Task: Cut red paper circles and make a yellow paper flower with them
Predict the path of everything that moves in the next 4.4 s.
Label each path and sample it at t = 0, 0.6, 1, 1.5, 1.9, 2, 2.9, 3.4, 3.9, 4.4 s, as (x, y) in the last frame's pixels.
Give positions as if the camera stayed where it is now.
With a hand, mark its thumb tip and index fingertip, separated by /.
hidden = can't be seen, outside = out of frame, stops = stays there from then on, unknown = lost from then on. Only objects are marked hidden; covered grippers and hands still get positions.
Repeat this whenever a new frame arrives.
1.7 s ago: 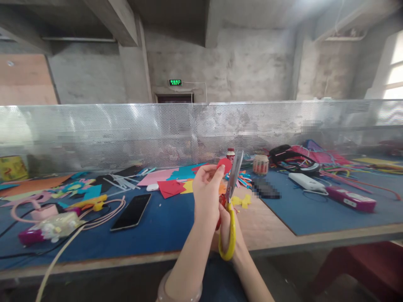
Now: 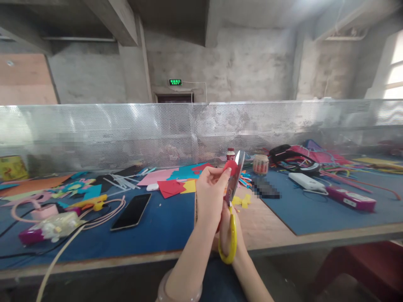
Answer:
small red paper circle: (231, 169) (228, 166) (227, 165) (222, 164) (221, 165) (223, 166) stops
left hand: (230, 169)/(225, 175) (227, 167)/(222, 169) (225, 166)/(221, 167) (219, 164)/(215, 166) (220, 165)/(216, 167) (221, 166)/(217, 168) (226, 168)/(222, 173) (226, 169)/(223, 174) (226, 168)/(222, 171) (224, 167)/(220, 169)

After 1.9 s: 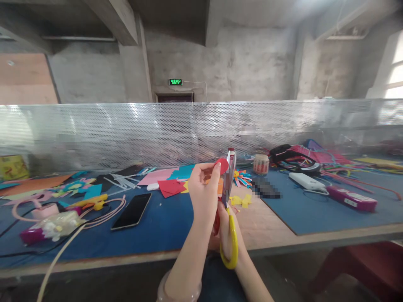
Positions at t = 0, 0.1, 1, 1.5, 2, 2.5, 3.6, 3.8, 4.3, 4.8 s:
left hand: (220, 165)/(216, 167) (221, 166)/(217, 168) (226, 168)/(223, 173) (226, 169)/(223, 173) (226, 168)/(223, 171) (224, 167)/(221, 168) (217, 163)/(215, 165) (215, 164)/(213, 165) (219, 166)/(213, 163) (223, 168)/(220, 170)

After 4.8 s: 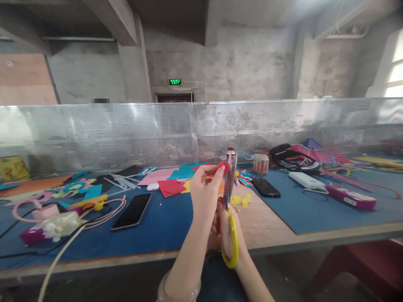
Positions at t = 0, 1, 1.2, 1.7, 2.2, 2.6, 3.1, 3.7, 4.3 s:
small red paper circle: (223, 169) (226, 170) (227, 170) (225, 169) (224, 168) (223, 167) (223, 166) (221, 164) (215, 165)
left hand: (223, 168)/(220, 170) (227, 169)/(223, 175) (228, 171)/(224, 176) (225, 169)/(222, 170) (224, 168)/(222, 168) (224, 167)/(222, 167) (224, 166)/(221, 165) (223, 163)/(221, 163) (215, 163)/(215, 165)

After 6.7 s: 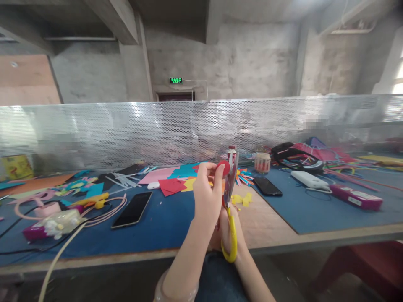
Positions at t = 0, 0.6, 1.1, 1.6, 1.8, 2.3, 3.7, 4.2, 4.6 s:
small red paper circle: (224, 168) (227, 169) (228, 170) (228, 169) (228, 169) (227, 168) (219, 164) (212, 164) (215, 164)
left hand: (222, 167)/(220, 171) (225, 168)/(222, 173) (228, 169)/(223, 174) (227, 169)/(225, 171) (226, 170)/(224, 170) (225, 168)/(223, 169) (218, 163)/(217, 166) (211, 164)/(210, 165) (213, 164)/(212, 164)

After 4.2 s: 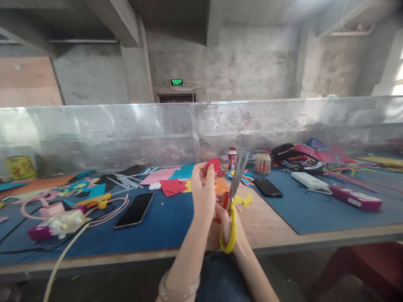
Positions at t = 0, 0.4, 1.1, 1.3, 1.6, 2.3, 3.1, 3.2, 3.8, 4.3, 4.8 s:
small red paper circle: (214, 165) (217, 165) (224, 169) (225, 170) (226, 171) (227, 171) (224, 168) (223, 168) (224, 168) (222, 167) (221, 164)
left hand: (213, 165)/(212, 166) (215, 165)/(214, 166) (223, 168)/(222, 170) (224, 170)/(223, 171) (225, 171)/(224, 172) (225, 172)/(225, 172) (223, 169)/(224, 168) (224, 169)/(223, 167) (224, 169)/(224, 170) (223, 166)/(223, 167) (224, 164)/(221, 164)
right hand: (215, 203)/(215, 198) (220, 200)/(216, 209) (218, 204)/(212, 211) (217, 203)/(211, 210) (219, 203)/(213, 210) (220, 203)/(215, 212) (218, 206)/(216, 216) (218, 205)/(217, 216) (217, 207)/(215, 213) (216, 207)/(215, 216) (217, 205)/(217, 217)

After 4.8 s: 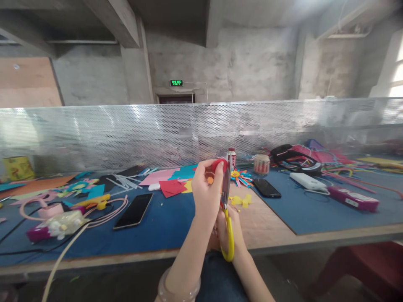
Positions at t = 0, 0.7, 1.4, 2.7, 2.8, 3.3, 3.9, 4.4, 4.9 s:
small red paper circle: (220, 165) (219, 165) (218, 166) (225, 171) (225, 171) (223, 170) (223, 168) (224, 170) (225, 171)
right hand: (216, 205)/(216, 217) (216, 205)/(217, 216) (212, 207)/(210, 214) (217, 204)/(211, 213) (216, 204)/(210, 213) (216, 204)/(212, 216) (215, 205)/(211, 215) (214, 208)/(208, 215) (214, 206)/(209, 213)

